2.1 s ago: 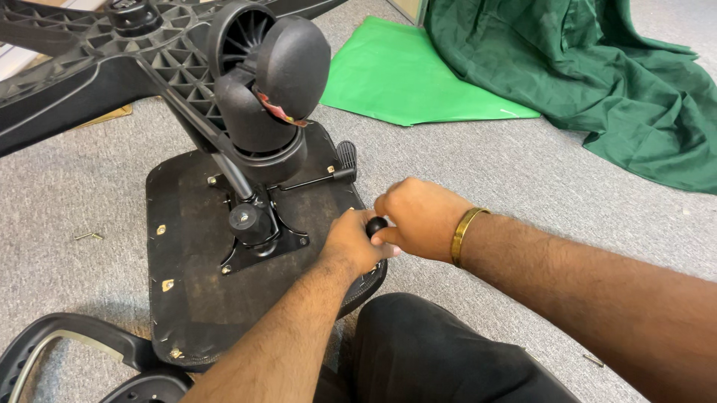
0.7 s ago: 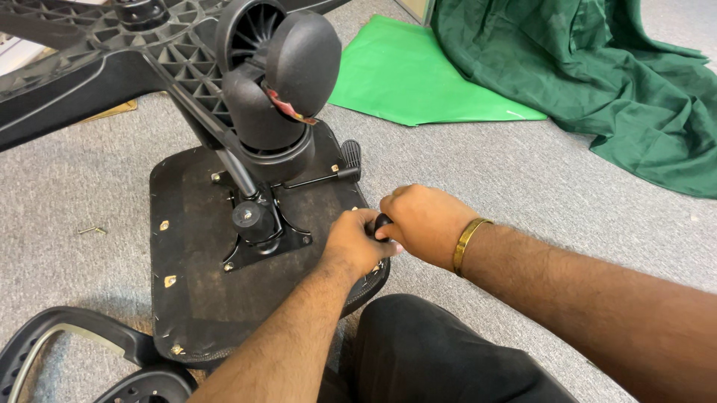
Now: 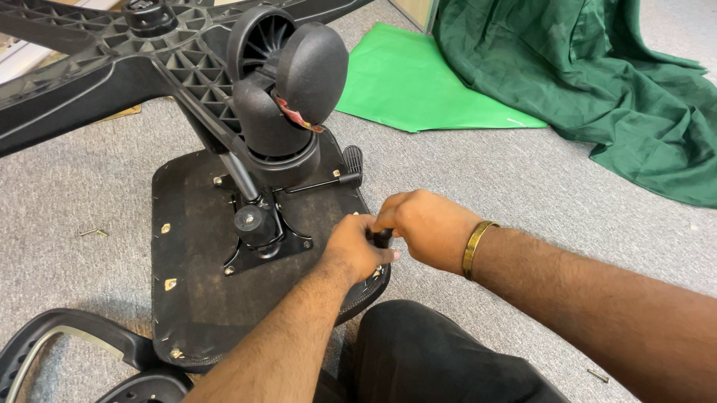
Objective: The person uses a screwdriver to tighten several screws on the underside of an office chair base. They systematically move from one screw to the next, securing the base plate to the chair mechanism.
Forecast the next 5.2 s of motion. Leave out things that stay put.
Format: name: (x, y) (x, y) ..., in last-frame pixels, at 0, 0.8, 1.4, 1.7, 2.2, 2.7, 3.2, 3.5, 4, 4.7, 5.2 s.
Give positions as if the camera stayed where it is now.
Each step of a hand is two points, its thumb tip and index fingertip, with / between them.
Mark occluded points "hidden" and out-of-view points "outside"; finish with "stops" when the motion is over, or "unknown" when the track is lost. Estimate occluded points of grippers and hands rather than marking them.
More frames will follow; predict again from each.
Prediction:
right hand: (401, 236)/(376, 230) (396, 232)/(363, 229) (386, 240)/(383, 227) (384, 235)/(381, 232) (385, 233)/(387, 225) (406, 236)/(374, 231) (396, 236)/(382, 227) (392, 239)/(369, 230) (391, 235)/(400, 227) (397, 235)/(403, 224) (390, 240)/(387, 224)

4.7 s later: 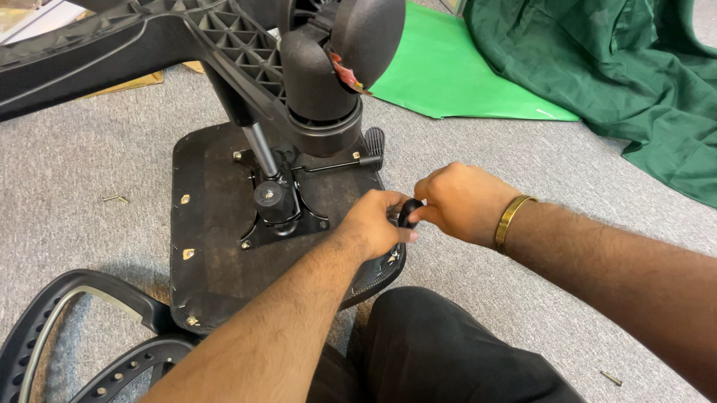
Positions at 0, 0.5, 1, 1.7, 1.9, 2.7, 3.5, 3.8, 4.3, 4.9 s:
black-handled screwdriver: (408, 214) (411, 210) (411, 210) (412, 210) (412, 212) (412, 210) (426, 218) (424, 219) (426, 222) (401, 212)
left hand: (414, 238)/(411, 210) (414, 232)/(413, 206) (415, 234)/(411, 203) (415, 233)/(416, 205) (414, 232)/(412, 206) (411, 230)/(409, 212) (358, 247)/(353, 240) (344, 268)/(340, 264) (360, 255)/(353, 241) (419, 238)/(406, 213)
right hand: (420, 218)/(426, 207) (414, 222)/(411, 205) (418, 214)/(422, 206) (414, 220)/(422, 206) (414, 225)/(409, 207) (410, 221)/(416, 200) (439, 220)/(443, 201) (433, 216)/(445, 204) (429, 223)/(442, 209) (410, 220)/(415, 206)

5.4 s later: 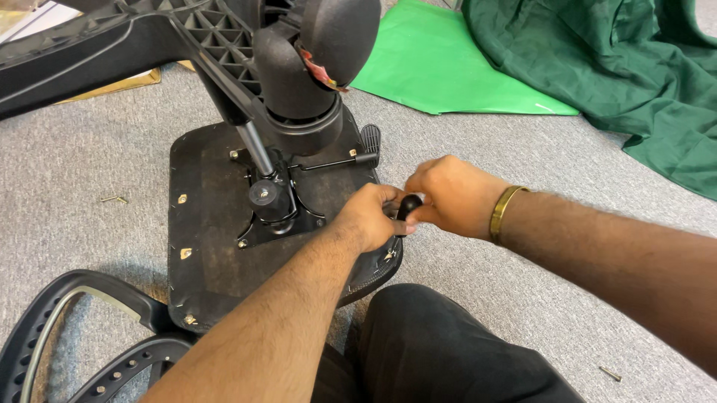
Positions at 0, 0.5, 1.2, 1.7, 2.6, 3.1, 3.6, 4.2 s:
left hand: (418, 230)/(414, 208) (414, 233)/(407, 210) (419, 223)/(424, 196) (415, 222)/(418, 200) (415, 224)/(417, 200) (414, 231)/(412, 212) (414, 225)/(412, 204) (415, 235)/(411, 213)
right hand: (418, 221)/(406, 202) (414, 221)/(400, 207) (421, 213)/(418, 199) (419, 213)/(415, 199) (415, 217)/(420, 203) (415, 212)/(426, 201) (413, 211)/(411, 201) (410, 224)/(429, 208)

